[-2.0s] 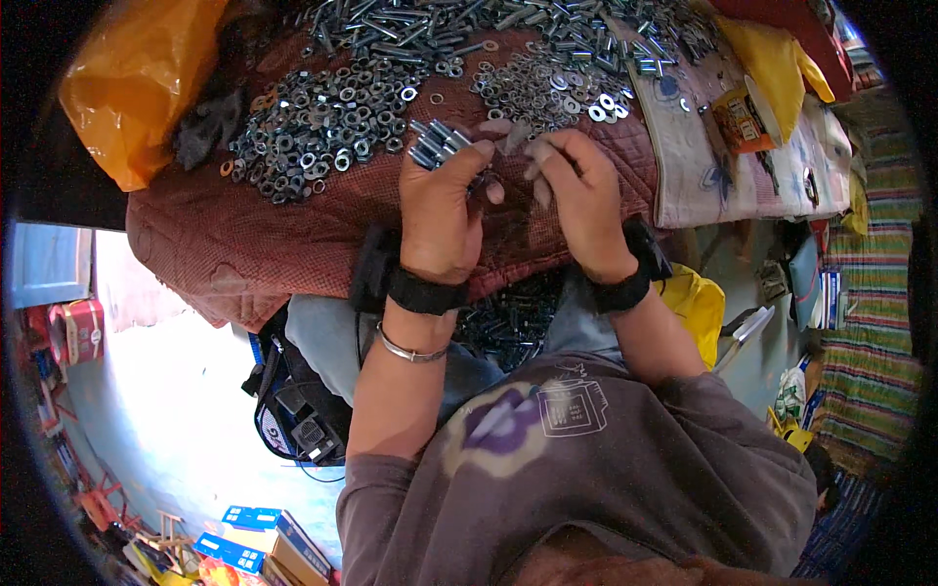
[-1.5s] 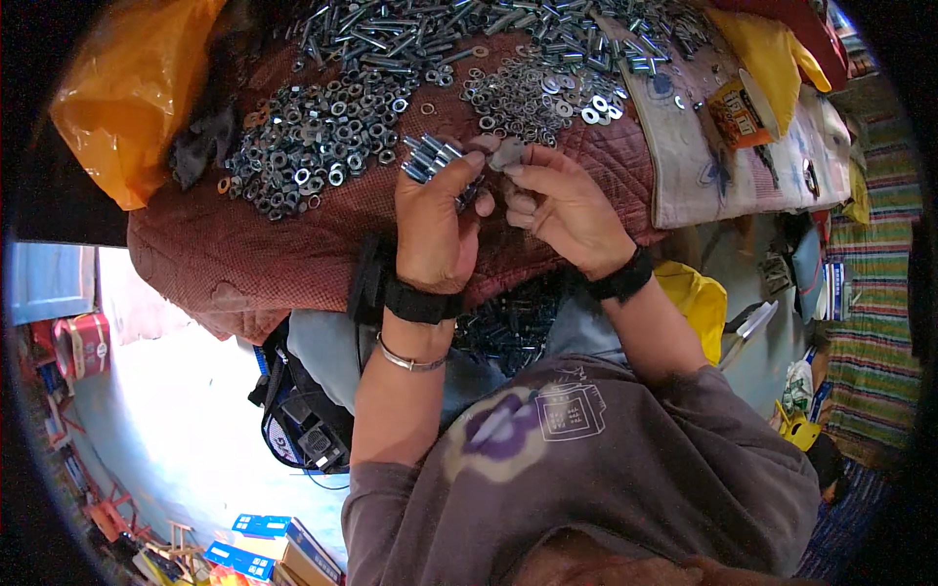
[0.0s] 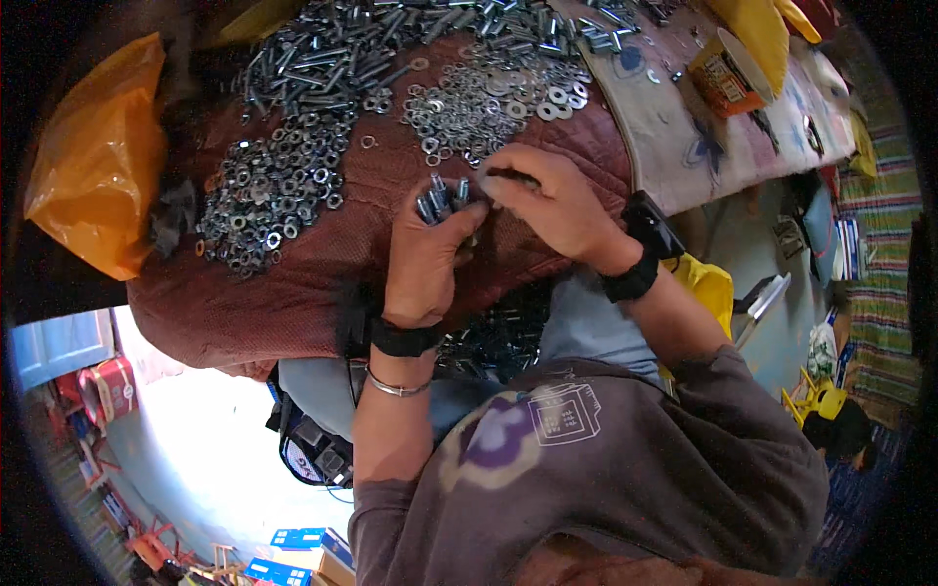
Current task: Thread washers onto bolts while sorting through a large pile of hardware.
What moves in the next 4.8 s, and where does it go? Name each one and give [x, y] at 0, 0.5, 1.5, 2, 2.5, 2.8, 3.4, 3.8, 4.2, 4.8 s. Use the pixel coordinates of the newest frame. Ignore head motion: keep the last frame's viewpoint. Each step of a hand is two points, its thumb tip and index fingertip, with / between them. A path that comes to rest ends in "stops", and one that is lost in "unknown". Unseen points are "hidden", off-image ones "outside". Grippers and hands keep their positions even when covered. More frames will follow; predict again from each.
bunch of steel bolts: [441, 199] [400, 190] [399, 193] [400, 193] [401, 193] [397, 191] [424, 190] [433, 173] [438, 174] [443, 177]
long steel bolt: [396, 75] [396, 75] [582, 111] [560, 113] [550, 103] [509, 157] [501, 172] [490, 164] [485, 156] [478, 144]
left hand: [478, 204]/[459, 191] [441, 181]/[427, 187] [432, 187]/[427, 191] [436, 188]/[430, 189] [439, 187]/[430, 190] [436, 185]/[421, 186] [462, 189]/[445, 185] [471, 169]/[464, 169] [475, 178]/[463, 172] [488, 188]/[467, 169]
right hand: [487, 186]/[486, 182] [414, 73]/[405, 62] [565, 121]/[567, 110] [547, 121]/[557, 108] [541, 123]/[542, 97] [514, 133]/[507, 121] [506, 144]/[496, 137] [502, 179]/[495, 151] [491, 203]/[482, 170] [495, 203]/[486, 171]

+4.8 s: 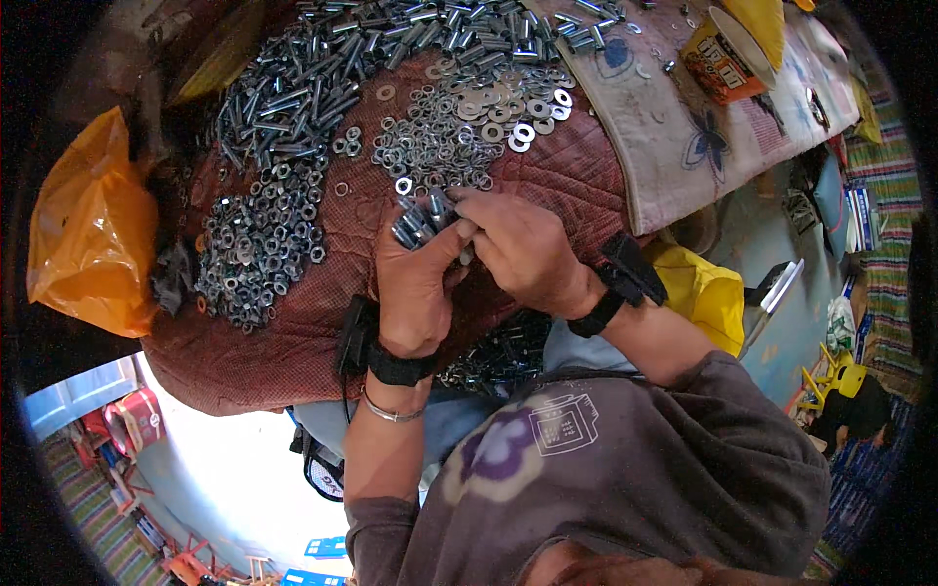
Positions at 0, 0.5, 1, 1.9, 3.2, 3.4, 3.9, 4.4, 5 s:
bunch of steel bolts: [421, 220] [396, 216] [391, 218] [394, 219] [411, 221] [408, 227] [434, 230] stops
long steel bolt: [450, 185] [444, 175] [436, 174] [450, 177] [464, 213] [466, 212] [471, 210] stops
steel sleeve tube: hidden hidden hidden [479, 147] [468, 206] [470, 208] [473, 212] stops
left hand: [468, 226]/[446, 207] [441, 212]/[426, 203] [430, 216]/[426, 201] [436, 219]/[427, 205] [456, 226]/[443, 209] [455, 231]/[441, 210] [479, 230]/[463, 224] [477, 228]/[471, 219] [480, 229]/[480, 223]
right hand: [479, 240]/[465, 208] [517, 133]/[503, 112] [487, 64]/[474, 50] [493, 151]/[470, 120] [478, 201]/[478, 193] [450, 217]/[462, 194] [483, 212]/[486, 203] [529, 136]/[531, 114] [519, 148]/[522, 135]

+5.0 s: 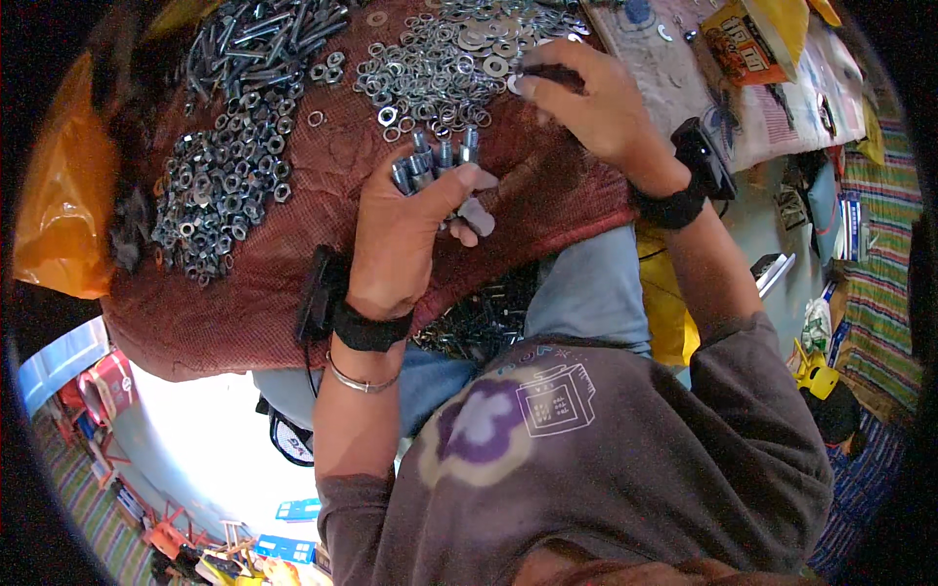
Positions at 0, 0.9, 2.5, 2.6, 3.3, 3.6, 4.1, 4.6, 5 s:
bunch of steel bolts: [421, 163] [421, 174] [408, 185] [406, 186] [367, 281] [378, 274] [385, 292] [410, 321] [409, 330]
long steel bolt: [469, 146] [473, 153] [459, 165] [457, 166] [399, 248] [408, 245] [418, 264] [431, 300] [434, 303]
steel sleeve tube: [467, 155] [469, 167] [456, 176] [454, 177] [400, 261] [409, 256] [418, 278] [429, 293] [437, 305]
flat steel washer: [516, 84] [514, 110] [464, 142] [462, 143] [399, 249] [409, 246] [418, 264] [433, 273] [445, 279]
small split lock washer: hidden hidden hidden hidden hidden [402, 106] [402, 247] hidden hidden
left hand: [474, 170]/[473, 164] [477, 186]/[458, 177] [465, 193]/[447, 180] [463, 196]/[445, 182] [410, 273]/[387, 267] [421, 273]/[395, 259] [429, 294]/[406, 281] [435, 316]/[412, 313] [445, 326]/[422, 322]
right hand: [525, 87]/[529, 75] [516, 114]/[522, 101] [477, 146]/[467, 135] [475, 149]/[465, 135] [408, 123]/[413, 108] [408, 113]/[417, 92] [418, 253]/[398, 238] [432, 286]/[444, 269] [444, 309]/[458, 300]

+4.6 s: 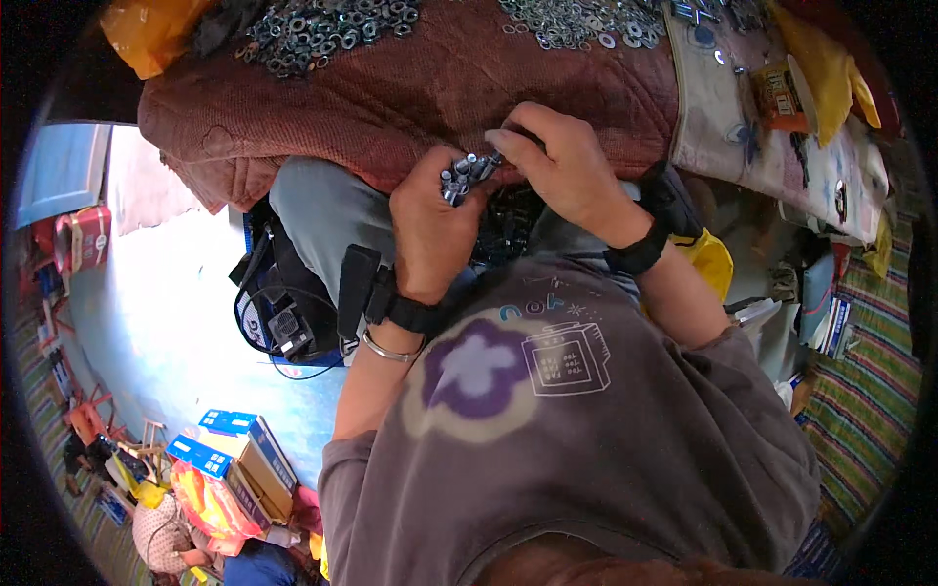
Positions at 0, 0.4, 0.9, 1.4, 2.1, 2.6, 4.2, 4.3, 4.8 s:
bunch of steel bolts: [460, 177] [454, 187] [457, 194] [466, 198] [478, 202] [476, 201] [472, 195] [479, 197] [476, 201]
long steel bolt: [488, 164] [488, 170] [493, 179] [504, 182] [511, 193] [510, 190] [527, 191] stops
steel sleeve tube: [487, 158] [489, 173] [491, 190] [499, 194] [506, 201] [505, 198] [521, 198] stops
flat steel washer: [500, 140] [508, 149] [518, 160] [515, 167] [517, 175] [519, 181] [533, 183] [528, 186] [522, 190]
left hand: [484, 181]/[466, 169] [488, 195]/[470, 183] [498, 203]/[478, 187] [503, 209]/[483, 192] [506, 214]/[488, 196] [505, 215]/[487, 195] [513, 207]/[501, 195] [517, 214]/[505, 198] [514, 216]/[502, 201]
right hand: [500, 144]/[510, 142] [502, 168]/[510, 173] [526, 147]/[517, 148] [529, 157]/[509, 153] [518, 172]/[523, 169] [527, 183]/[518, 175] [543, 167]/[527, 161] [544, 170]/[527, 160] [538, 176]/[527, 167]

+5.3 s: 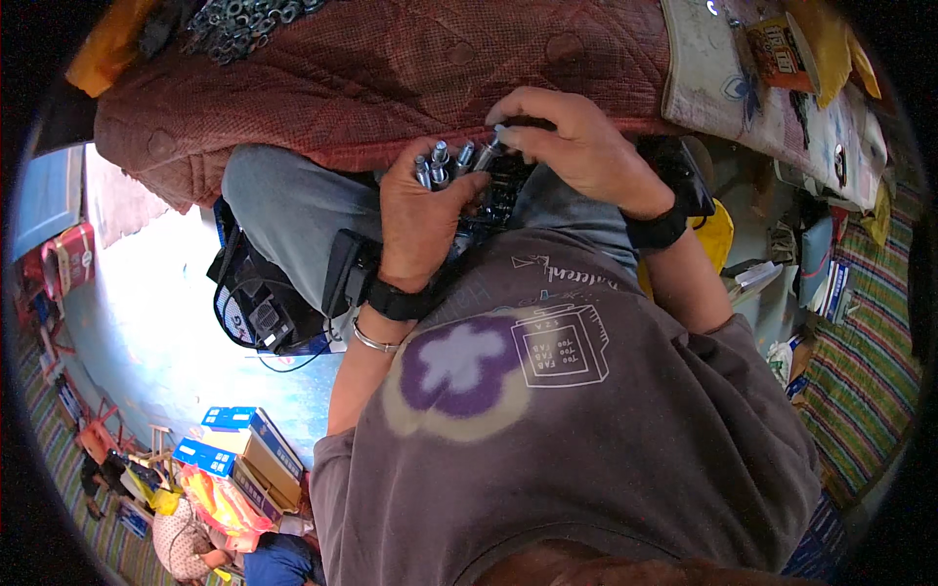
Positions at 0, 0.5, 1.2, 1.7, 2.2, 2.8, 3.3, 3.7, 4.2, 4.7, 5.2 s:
bunch of steel bolts: [440, 166] [447, 169] [467, 142] [450, 118] [466, 146] [462, 146] [407, 119] [418, 98] stops
long steel bolt: [490, 151] [490, 158] [502, 131] [478, 94] [503, 131] [498, 138] [445, 95] [460, 78] [460, 68] stops
steel sleeve tube: [484, 161] [485, 166] [500, 144] [482, 107] [506, 147] [501, 152] [446, 108] [458, 89] [457, 80] stops
flat steel washer: [490, 151] hidden hidden [480, 94] [503, 133] [498, 138] [445, 95] [460, 78] [460, 69] stops
left hand: [488, 177]/[467, 164] [480, 182]/[463, 167] [499, 161]/[493, 145] [488, 125]/[495, 99] [502, 163]/[504, 135] [505, 168]/[502, 135] [458, 129]/[434, 113] [464, 105]/[443, 94] [465, 93]/[446, 85] stops
right hand: [499, 130]/[512, 132] [503, 142]/[499, 134] [798, 47]/[803, 43] [588, 96]/[580, 83] [540, 168]/[536, 164] [511, 171]/[496, 157] [593, 18]/[593, 7] outside [582, 1]/outside outside outside

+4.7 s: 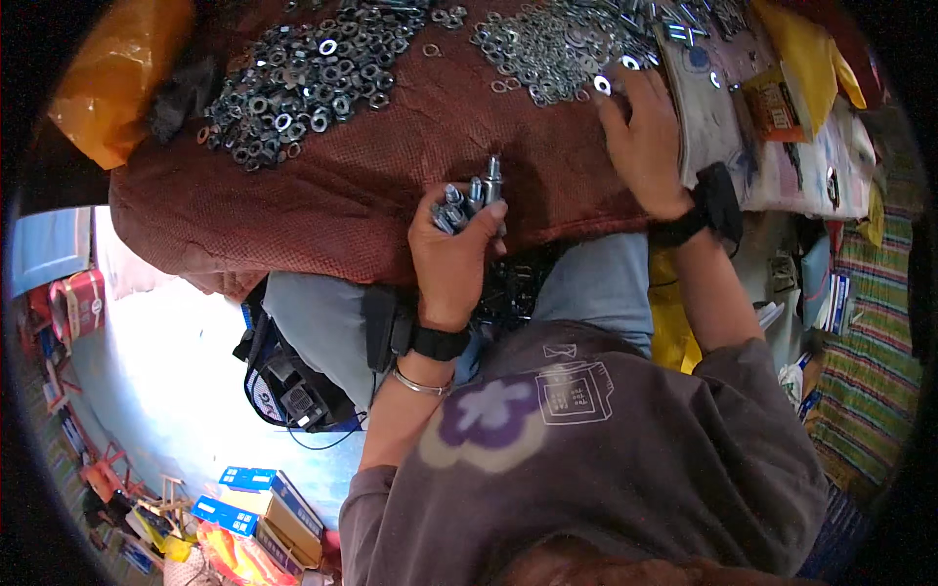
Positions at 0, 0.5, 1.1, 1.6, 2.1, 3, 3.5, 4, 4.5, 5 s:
bunch of steel bolts: [459, 207] [457, 208] [456, 208] [466, 215] [471, 218] [470, 219] [480, 222] [484, 225] [477, 222] [473, 225]
long steel bolt: [494, 177] [490, 179] [487, 177] [505, 189] [506, 196] [507, 193] [507, 205] [509, 206] [508, 200] [502, 209]
steel sleeve tube: [492, 190] [489, 192] [485, 190] [500, 203] [502, 205] [503, 207] [503, 212] [503, 210] [502, 208] hidden
flat steel washer: [494, 179] [490, 180] [487, 178] [503, 191] [506, 194] [506, 196] hidden hidden hidden hidden
steel hex nut: hidden hidden [442, 85] [513, 166] [511, 176] [517, 173] [511, 193] [516, 198] [518, 187] [509, 208]
left hand: [502, 206]/[477, 192] [498, 202]/[475, 195] [498, 203]/[474, 196] [507, 217]/[487, 207] stops
right hand: [599, 96]/[611, 76] [441, 69]/[438, 51] [452, 88]/[448, 68] [526, 178]/[510, 161] [520, 184]/[509, 162] [525, 187]/[511, 165] [521, 187]/[524, 175] [507, 179]/[541, 185] [521, 188]/[538, 200] [532, 253]/[518, 191]

